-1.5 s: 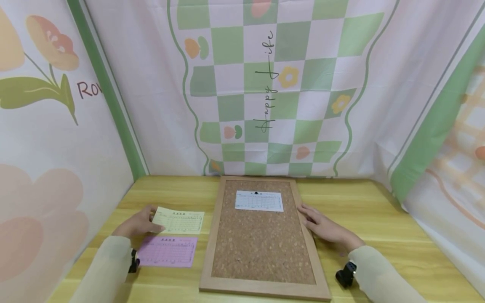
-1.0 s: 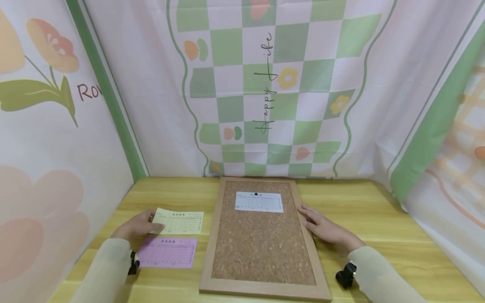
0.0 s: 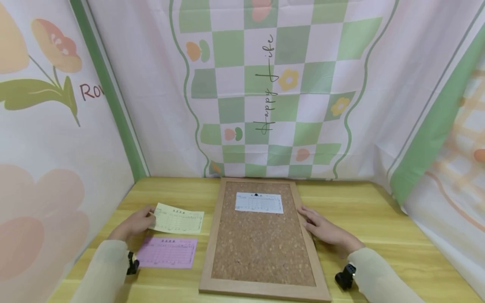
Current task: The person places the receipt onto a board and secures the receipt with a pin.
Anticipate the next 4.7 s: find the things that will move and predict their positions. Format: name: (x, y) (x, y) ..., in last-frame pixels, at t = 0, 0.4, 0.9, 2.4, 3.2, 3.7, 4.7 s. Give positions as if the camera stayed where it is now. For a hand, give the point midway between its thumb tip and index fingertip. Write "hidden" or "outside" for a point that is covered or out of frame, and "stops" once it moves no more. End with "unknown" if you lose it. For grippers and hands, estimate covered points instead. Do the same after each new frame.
yellow paper receipt: (178, 220) (177, 217) (180, 211) (208, 214) (228, 216) (238, 218) (251, 219)
left hand: (167, 214) (167, 211) (170, 206) (196, 207) (216, 209) (225, 210) (236, 215)
right hand: (310, 215) (310, 215) (310, 215) (308, 214) (303, 215) (290, 220) (289, 226)

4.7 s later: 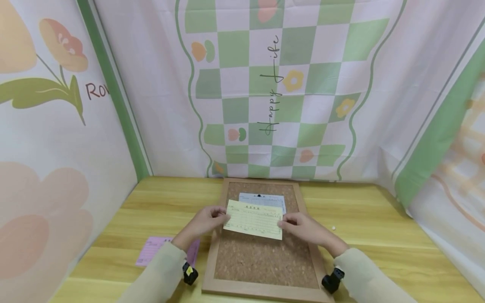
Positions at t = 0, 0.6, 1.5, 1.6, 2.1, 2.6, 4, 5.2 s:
yellow paper receipt: (254, 220) (258, 222) (261, 229) stops
left hand: (239, 215) (242, 219) (244, 227) (243, 227) (243, 227) (243, 226) (247, 223) (249, 225)

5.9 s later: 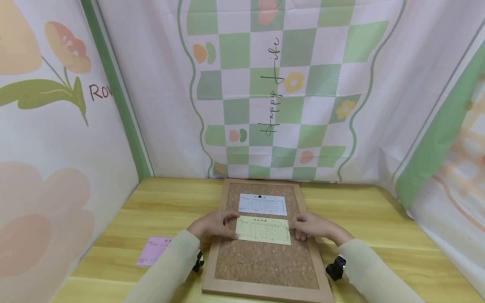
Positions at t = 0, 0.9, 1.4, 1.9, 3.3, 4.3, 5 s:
small white push pin: hidden hidden (333, 229) (334, 229) (334, 231) (333, 230) (326, 221)
right hand: (302, 228) (330, 220) (343, 224) (345, 227) (345, 228) (345, 228) (337, 220)

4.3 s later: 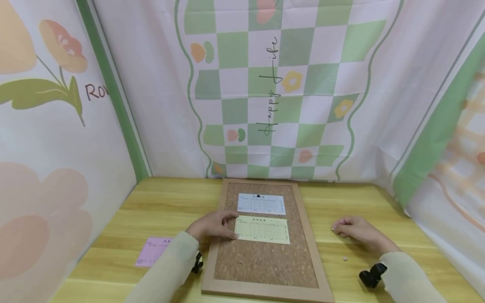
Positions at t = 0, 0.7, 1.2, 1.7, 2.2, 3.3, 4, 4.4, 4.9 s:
small white push pin: (332, 229) (325, 220) (311, 213) (296, 213) (282, 210) (266, 215) (259, 215) stops
right hand: (344, 227) (335, 219) (321, 212) (306, 212) (292, 212) (276, 213) (270, 214) stops

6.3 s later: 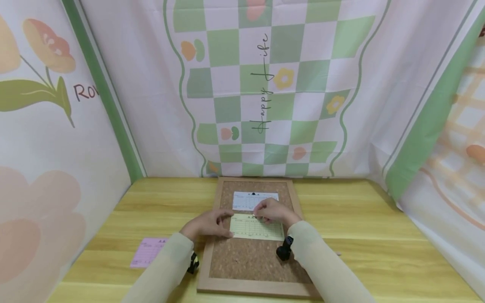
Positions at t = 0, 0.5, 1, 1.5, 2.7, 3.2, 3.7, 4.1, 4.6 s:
right hand: (264, 213) (265, 214) (265, 214) (264, 215) (264, 214) (272, 215) (286, 212) (300, 210) (309, 213)

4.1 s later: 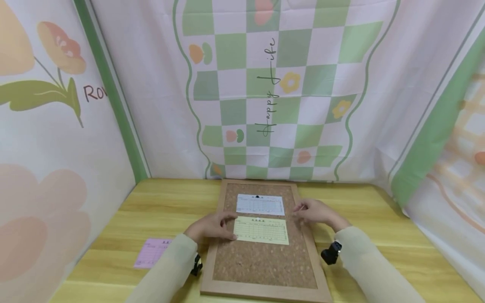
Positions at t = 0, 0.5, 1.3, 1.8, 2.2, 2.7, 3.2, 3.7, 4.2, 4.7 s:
left hand: (247, 226) (247, 226) (247, 226) (244, 224) (236, 227) (223, 228) (203, 226) (184, 231) (170, 241) (166, 245)

